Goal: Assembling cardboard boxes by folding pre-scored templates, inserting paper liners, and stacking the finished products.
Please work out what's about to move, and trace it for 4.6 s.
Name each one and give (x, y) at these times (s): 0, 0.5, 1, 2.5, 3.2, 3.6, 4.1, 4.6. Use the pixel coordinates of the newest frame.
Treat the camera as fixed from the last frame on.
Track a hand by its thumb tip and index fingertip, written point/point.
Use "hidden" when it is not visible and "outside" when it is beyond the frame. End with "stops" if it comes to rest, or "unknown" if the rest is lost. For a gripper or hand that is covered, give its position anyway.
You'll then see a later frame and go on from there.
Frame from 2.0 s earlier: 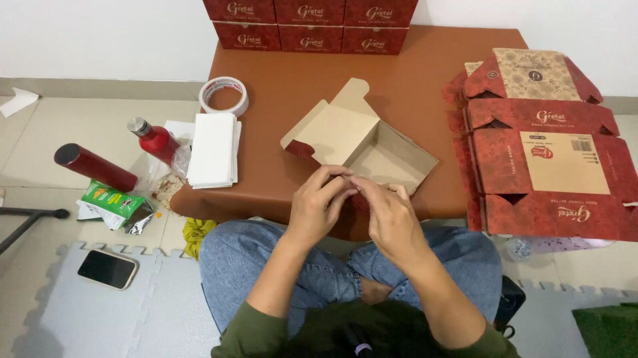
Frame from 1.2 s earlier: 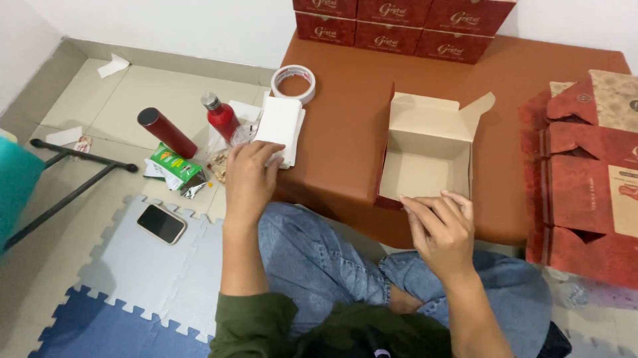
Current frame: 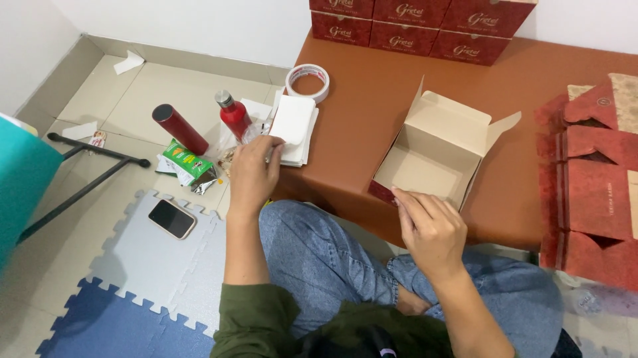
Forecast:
assembled red and tan Gretel box: (432, 162) (445, 168) (445, 168) (451, 162) (459, 171) (460, 173) (469, 174) (458, 169)
white paper liner: (292, 119) (360, 190) (452, 164) (462, 183) (462, 183) (462, 183) hidden hidden
left hand: (280, 149)/(284, 146) (315, 168)/(324, 168) (413, 144)/(414, 136) (438, 113)/(437, 96) (401, 158)/(410, 125) (403, 175)/(415, 140) (408, 198)/(414, 165) (406, 190)/(410, 184)
right hand: (402, 198)/(395, 193) (388, 205)/(413, 166) (486, 172)/(482, 167) (526, 123)/(544, 98) (513, 177)/(513, 133) (498, 190)/(496, 153) (522, 196)/(517, 173) (493, 201)/(497, 193)

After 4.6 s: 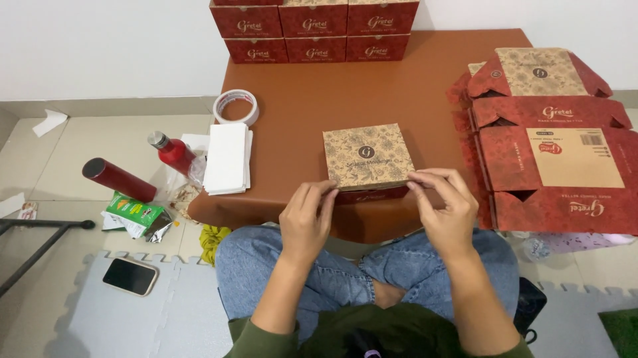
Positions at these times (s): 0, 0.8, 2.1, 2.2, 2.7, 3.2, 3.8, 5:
assembled red and tan Gretel box: (368, 162) (373, 160) (442, 32) (442, 29) (442, 26) (443, 32) stops
left hand: (335, 191)/(336, 185) (337, 194)/(341, 189) (417, 81)/(413, 51) (419, 82)/(413, 52) (417, 91)/(414, 54) (418, 93)/(414, 62) (419, 95)/(420, 84) (435, 205)/(439, 171)
right hand: (410, 181)/(410, 174) (412, 190)/(409, 183) (474, 57)/(471, 52) (473, 54)/(471, 49) (473, 51)/(471, 41) (501, 47)/(502, 30) (499, 66)/(498, 76) (537, 240)/(540, 210)

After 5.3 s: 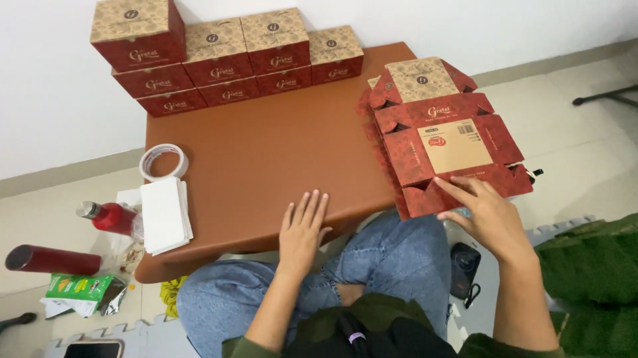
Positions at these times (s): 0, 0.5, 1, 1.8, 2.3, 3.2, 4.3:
flat red and tan box template: (447, 131) (446, 128) (452, 106) (321, 175) (304, 181) (298, 169) (298, 169)
left hand: (330, 228)/(323, 194) (302, 225)/(310, 203) (306, 231)/(308, 203) (294, 261)/(278, 236) (270, 252)/(269, 246) (268, 215)/(260, 205) (282, 227)/(263, 206)
right hand: (438, 219)/(438, 178) (429, 218)/(431, 184) (522, 136)/(523, 135) (371, 227)/(379, 202) (367, 238)/(383, 197) (322, 223)/(328, 188) (338, 228)/(350, 185)

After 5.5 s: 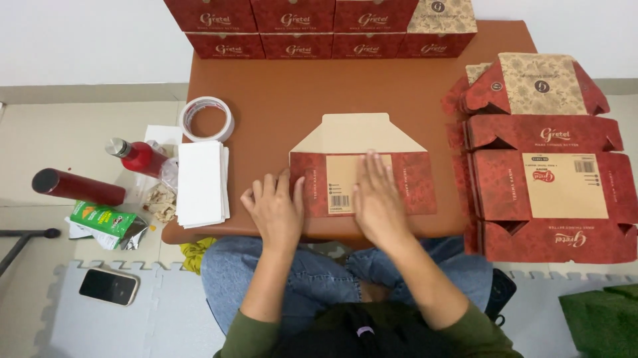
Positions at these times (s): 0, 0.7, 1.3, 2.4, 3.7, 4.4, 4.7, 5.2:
flat red and tan box template: (357, 169) (357, 171) (360, 173) (352, 176) (352, 175) (355, 177) (384, 183) (340, 180)
left hand: (304, 180)/(289, 174) (297, 181)/(290, 171) (301, 182)/(292, 171) (352, 197)/(345, 166) (359, 200)/(353, 168) (388, 227)/(375, 203) (330, 206)/(329, 193) (310, 207)/(314, 180)
right hand: (357, 187)/(360, 159) (409, 196)/(419, 167) (317, 200)/(308, 174) (363, 231)/(391, 191) (379, 177)/(387, 151) (413, 194)/(407, 184) (461, 177)/(465, 163) (351, 216)/(362, 178)

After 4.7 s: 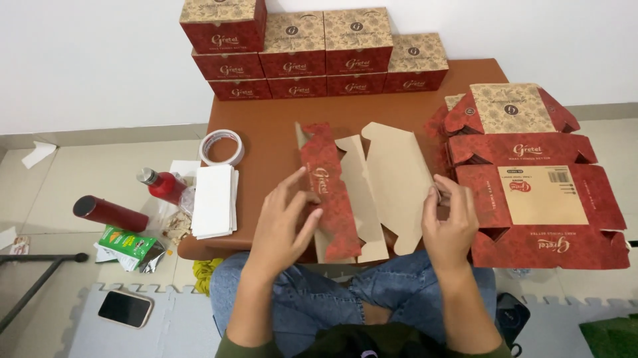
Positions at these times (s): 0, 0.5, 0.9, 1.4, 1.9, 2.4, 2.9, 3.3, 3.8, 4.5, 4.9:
flat red and tan box template: (367, 194) (334, 198) (335, 200) (332, 199) (336, 199) (327, 197) (334, 157) (338, 157) (344, 169) stops
left hand: (320, 213)/(319, 203) (307, 222)/(311, 199) (305, 221)/(311, 199) (307, 221)/(313, 199) (306, 220)/(312, 199) (305, 224)/(311, 201) (348, 239)/(355, 213) (315, 200)/(311, 172) (329, 244)/(332, 244) (360, 229)/(352, 212) (357, 214)/(359, 196)
right hand: (435, 189)/(436, 175) (344, 230)/(354, 196) (337, 152)/(347, 127) (344, 257)/(354, 215) (340, 166)/(358, 139) (348, 236)/(353, 209) (385, 115)/(387, 92) (383, 201)/(369, 174) (400, 234)/(391, 234) (386, 263)/(411, 232) (386, 259)/(374, 238)

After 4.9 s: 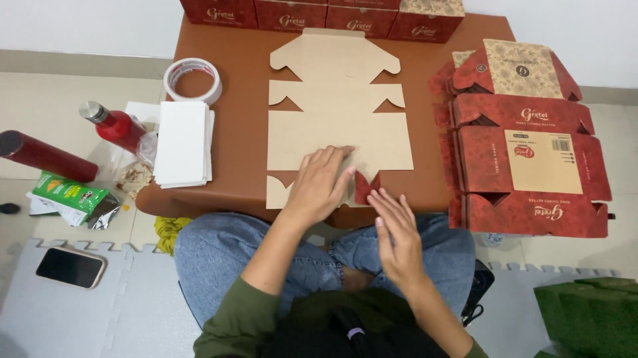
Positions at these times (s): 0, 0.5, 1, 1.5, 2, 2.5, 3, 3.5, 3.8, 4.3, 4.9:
flat red and tan box template: (337, 119) (336, 117) (330, 119) (323, 118) (324, 119) (322, 119) (320, 120) (320, 118) (321, 118) (317, 118) (316, 116)
left hand: (351, 171)/(353, 151) (353, 176)/(352, 150) (356, 178)/(357, 141) (355, 177)/(351, 145) (354, 177)/(349, 147) (355, 176)/(350, 147) (354, 178)/(351, 148) (355, 179)/(351, 149) (355, 178)/(351, 148) (354, 164)/(346, 143) (362, 167)/(339, 129)
right hand: (378, 218)/(367, 196) (364, 196)/(358, 174) (379, 192)/(386, 174) (379, 165)/(361, 142) (362, 130)/(363, 109) (364, 125)/(355, 102) (355, 89)/(365, 75) (355, 86)/(351, 62) (339, 59)/(351, 40) (342, 102)/(354, 76) (345, 219)/(358, 178)

